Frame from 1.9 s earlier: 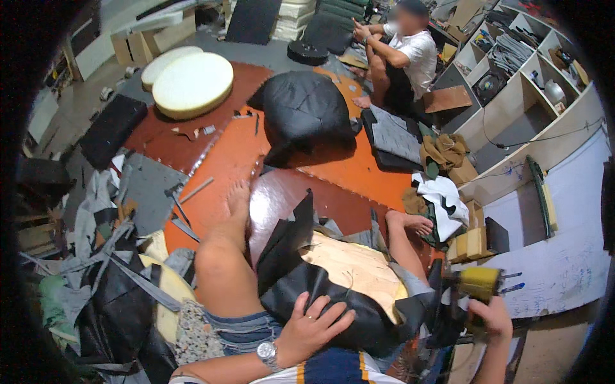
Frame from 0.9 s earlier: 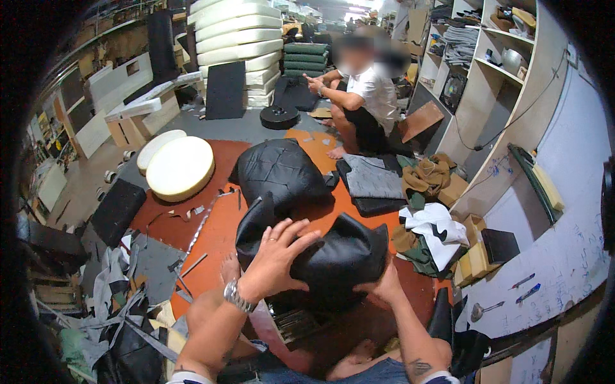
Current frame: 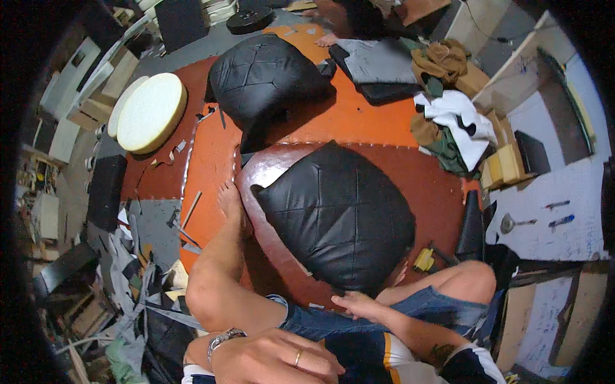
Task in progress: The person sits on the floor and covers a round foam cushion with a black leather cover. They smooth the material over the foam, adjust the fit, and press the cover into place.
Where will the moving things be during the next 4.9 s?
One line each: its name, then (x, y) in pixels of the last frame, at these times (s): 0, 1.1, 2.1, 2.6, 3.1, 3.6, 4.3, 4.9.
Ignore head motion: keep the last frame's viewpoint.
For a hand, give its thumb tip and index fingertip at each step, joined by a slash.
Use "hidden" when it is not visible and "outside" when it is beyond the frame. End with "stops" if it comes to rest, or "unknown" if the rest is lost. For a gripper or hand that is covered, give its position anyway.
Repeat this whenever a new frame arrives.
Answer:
black leather-covered cushion: (341, 219) (347, 209) (353, 205) (346, 203) (324, 190) (300, 49) (253, 50) (254, 46)
left hand: outside (345, 361)/(366, 326) (346, 367)/(361, 333) (358, 327)/(366, 290) (364, 299)/(365, 268) (350, 319)/(353, 297) (304, 268)/(306, 252) (363, 258)/(358, 248)
right hand: (331, 298)/(338, 306) (317, 305)/(302, 268) (286, 239)/(291, 203) (406, 208)/(407, 210) (381, 165)/(382, 162) outside (280, 82)/(264, 65) outside

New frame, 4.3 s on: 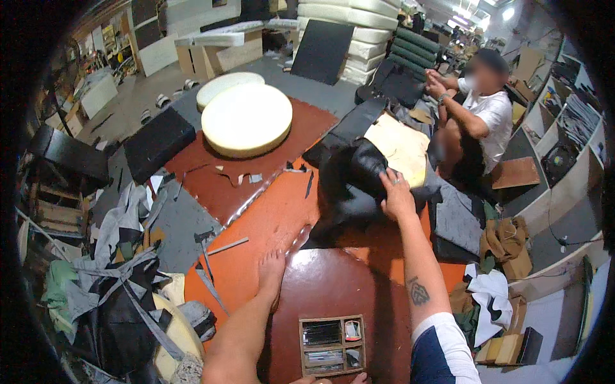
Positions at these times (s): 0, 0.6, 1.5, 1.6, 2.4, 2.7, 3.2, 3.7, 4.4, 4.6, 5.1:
left hand: outside/(347, 383) outside (396, 373)/(398, 359) outside/(433, 359) outside outside outside outside outside outside (405, 379)/(406, 373)

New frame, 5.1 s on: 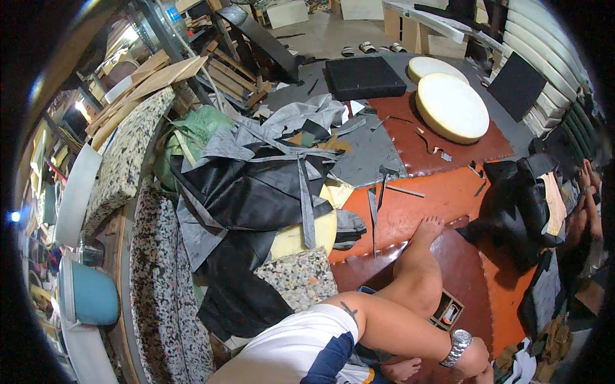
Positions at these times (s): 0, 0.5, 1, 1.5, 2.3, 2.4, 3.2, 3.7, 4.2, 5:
round foam cushion with wooden base: (307, 235) (307, 235) (309, 225) (305, 215) (220, 197) (222, 194) (494, 359) (476, 327) (474, 327) (464, 315)
wooden compartment toolbox: (445, 312) (445, 312) (427, 317) (448, 316) (446, 326) (447, 327) hidden hidden hidden hidden
left hand: (456, 376)/(460, 372) (479, 229)/(479, 209) (349, 257)/(342, 248) (333, 242)/(331, 236) (215, 158)/(204, 117) (208, 146)/(200, 105) (449, 337)/(472, 353) (402, 368)/(414, 366) (436, 328)/(452, 312) outside
right hand: (478, 361)/(483, 356) (460, 326)/(460, 324) (425, 347)/(430, 346) (443, 343)/(443, 347) (447, 331)/(447, 333) (451, 330)/(451, 332) (486, 366)/(479, 361) (471, 358)/(470, 364) (469, 359)/(456, 361) (464, 349)/(455, 346)

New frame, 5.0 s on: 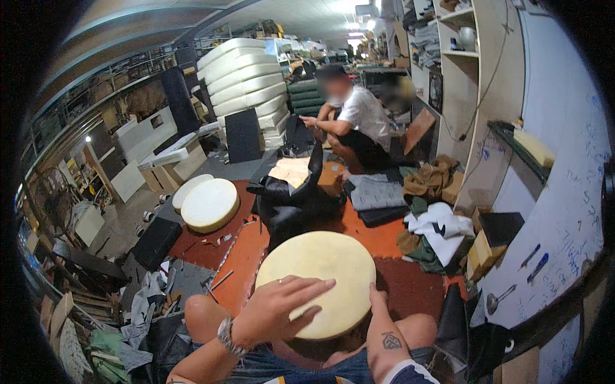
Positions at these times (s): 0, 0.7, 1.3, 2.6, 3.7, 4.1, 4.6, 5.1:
round foam cushion with wooden base: (317, 283) (319, 279) (237, 265) (238, 283) (241, 279) stops
left hand: (315, 311)/(331, 285) (274, 282)/(275, 270) (224, 269)/(229, 265) (236, 289)/(233, 275) (233, 279)/(235, 275) (236, 284)/(236, 273) (236, 280)/(239, 279) (241, 288)/(239, 276)
right hand: (369, 286)/(369, 293) (377, 265)/(371, 271) (236, 276)/(255, 271) (246, 288)/(244, 272) (237, 278)/(238, 274) (242, 280)/(243, 274) (244, 279)/(250, 277) (252, 276)/(256, 272)

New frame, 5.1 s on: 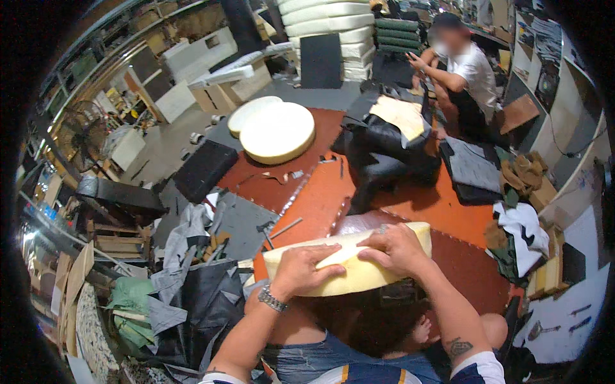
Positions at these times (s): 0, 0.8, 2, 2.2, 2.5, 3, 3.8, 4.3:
left hand: (344, 273)/(337, 250) (337, 257)/(336, 250) (313, 265)/(317, 250) (316, 260)/(317, 252) (319, 260)/(320, 250) (323, 259)/(320, 251) (338, 256)/(334, 248) (359, 260)/(351, 241)
right hand: (362, 257)/(362, 248) (350, 250)/(356, 247) (329, 263)/(334, 254) (328, 260)/(335, 254) (332, 259)/(337, 252) (341, 244)/(347, 250) (343, 252)/(344, 247) (362, 248)/(365, 246)

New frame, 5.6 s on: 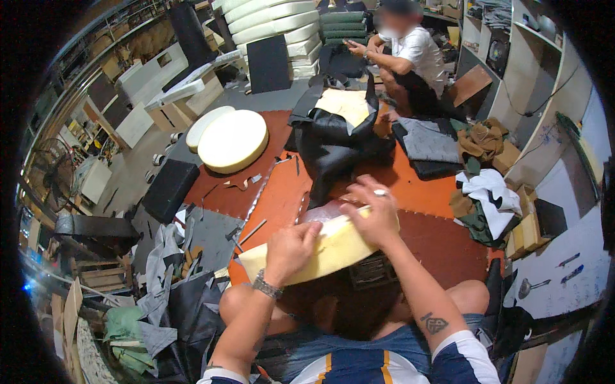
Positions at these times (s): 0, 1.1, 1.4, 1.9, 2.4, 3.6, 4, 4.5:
round foam cushion with wooden base: (320, 247) (372, 256) (380, 249) (389, 243) (384, 247) (321, 283) (348, 308) (348, 308)
black leather cover with grey backing: (190, 322) (190, 322) (190, 322) (190, 322) (186, 328) (385, 238) (396, 241) (378, 248)
left hand: (319, 229)/(316, 231) (217, 296)/(197, 277) (200, 350)/(197, 356) (228, 369)/(212, 364) (227, 344)/(212, 339) (457, 286)/(451, 279) (344, 254)/(335, 239) (361, 255)/(343, 242)
right hand: (347, 211)/(362, 189) (435, 245)/(428, 258) (440, 244)/(435, 255) (443, 248)/(443, 258) (440, 253)/(443, 259) (459, 234)/(449, 236) (476, 246)/(461, 248) (444, 280)/(447, 279)

